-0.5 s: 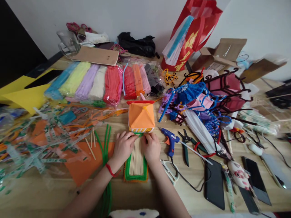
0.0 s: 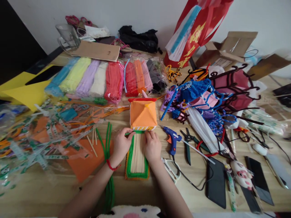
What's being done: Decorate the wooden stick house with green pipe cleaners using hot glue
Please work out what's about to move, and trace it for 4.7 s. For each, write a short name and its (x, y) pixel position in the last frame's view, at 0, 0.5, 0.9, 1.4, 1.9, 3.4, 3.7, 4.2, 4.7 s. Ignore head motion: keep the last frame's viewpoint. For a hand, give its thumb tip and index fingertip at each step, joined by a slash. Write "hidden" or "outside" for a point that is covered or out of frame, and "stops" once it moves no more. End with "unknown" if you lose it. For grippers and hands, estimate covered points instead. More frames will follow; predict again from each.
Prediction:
right hand: (147, 137)/(144, 135) (145, 141)/(145, 133) (141, 141)/(139, 139) (140, 139)/(139, 139) (142, 139)/(139, 135) (125, 146)/(124, 147) (120, 143)/(122, 141) (125, 137)/(123, 139) (133, 143)/(131, 147)

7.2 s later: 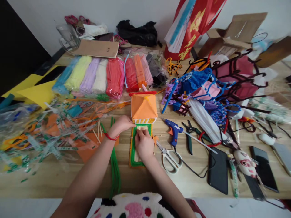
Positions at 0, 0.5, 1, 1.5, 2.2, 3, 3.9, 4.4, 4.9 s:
right hand: (138, 135)/(137, 130) (138, 135)/(137, 130) (142, 132)/(141, 129) (150, 126)/(151, 126) (149, 126)/(151, 127) (149, 126)/(151, 125) (149, 124)/(149, 125) (172, 129)/(177, 134) (172, 131)/(178, 134)

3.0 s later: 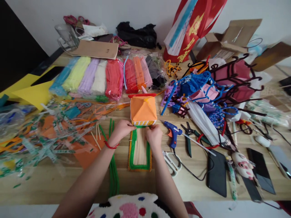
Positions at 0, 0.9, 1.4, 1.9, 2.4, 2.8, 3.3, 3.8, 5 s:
blue hot glue gun: (174, 131) (174, 131) (175, 130) (175, 130) (154, 136) (152, 132) (152, 133) (152, 135) (153, 138)
left hand: (136, 128)/(134, 130) (136, 128)/(133, 130) (134, 133)/(133, 130) (135, 134)/(137, 132) (135, 126)/(133, 127) (136, 127)/(134, 127) (136, 127)/(133, 128) (135, 127)/(133, 128) (136, 130)/(133, 130)
right hand: (148, 128)/(150, 127) (148, 126)/(148, 127) (171, 131)/(176, 137) (172, 134)/(178, 136) (151, 143)/(156, 143) (150, 139)/(153, 140) (150, 140)/(153, 141) (151, 141)/(153, 144) (152, 145)/(154, 146)

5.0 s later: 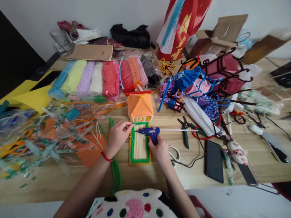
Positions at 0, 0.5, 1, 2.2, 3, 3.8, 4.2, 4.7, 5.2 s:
blue hot glue gun: (151, 133) (152, 133) (169, 129) stops
left hand: (134, 126)/(132, 126) (134, 129)/(132, 130) (136, 137)/(136, 137) (134, 126)/(131, 126) (131, 126)/(132, 127) (133, 136)/(135, 134) (126, 137)/(135, 131) (126, 138)/(136, 132) (128, 142)/(134, 133)
right hand: (151, 140)/(153, 141) (152, 140)/(154, 140) (166, 133)/(174, 133) (136, 138)/(136, 136) (135, 139)/(133, 136) (136, 140)/(133, 138) (136, 140)/(133, 136) (143, 140)/(139, 138) (152, 141)/(150, 140)

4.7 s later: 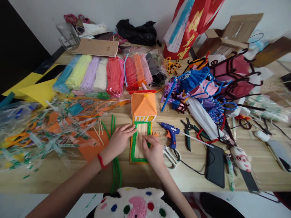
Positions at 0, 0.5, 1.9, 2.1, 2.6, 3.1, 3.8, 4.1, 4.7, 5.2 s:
blue hot glue gun: (171, 131) (171, 131) (171, 131) (172, 130) (171, 129) (180, 133) (152, 142) stops
green pipe cleaner: hidden hidden (111, 160) (110, 161) (109, 157) (92, 157) (104, 170) stops
left hand: (128, 136)/(138, 131) (130, 140)/(136, 131) (113, 128)/(112, 127) (112, 128)/(111, 128) (113, 125)/(113, 124) (100, 121)/(102, 121) (125, 139)/(125, 141) stops
right hand: (145, 139)/(141, 137) (155, 141)/(152, 140) (145, 137)/(143, 138) (168, 133)/(171, 138) (166, 131)/(176, 134) (172, 137)/(173, 141) (148, 145)/(148, 146) (147, 144)/(148, 145) (147, 145)/(148, 146) (148, 147)/(148, 147)

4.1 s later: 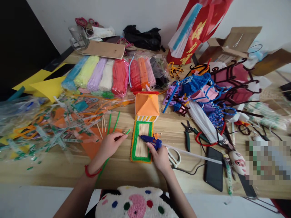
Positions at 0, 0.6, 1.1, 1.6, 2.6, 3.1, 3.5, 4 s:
blue hot glue gun: (152, 142) (152, 142) (152, 144) (153, 146) (153, 149) (153, 153) (153, 156) (160, 155)
right hand: (148, 143)/(148, 145) (148, 144)/(148, 145) (148, 146)/(149, 147) (149, 148)/(148, 146) (148, 152)/(148, 149) (148, 156)/(147, 152) (148, 160)/(148, 157) (153, 162)/(154, 156)

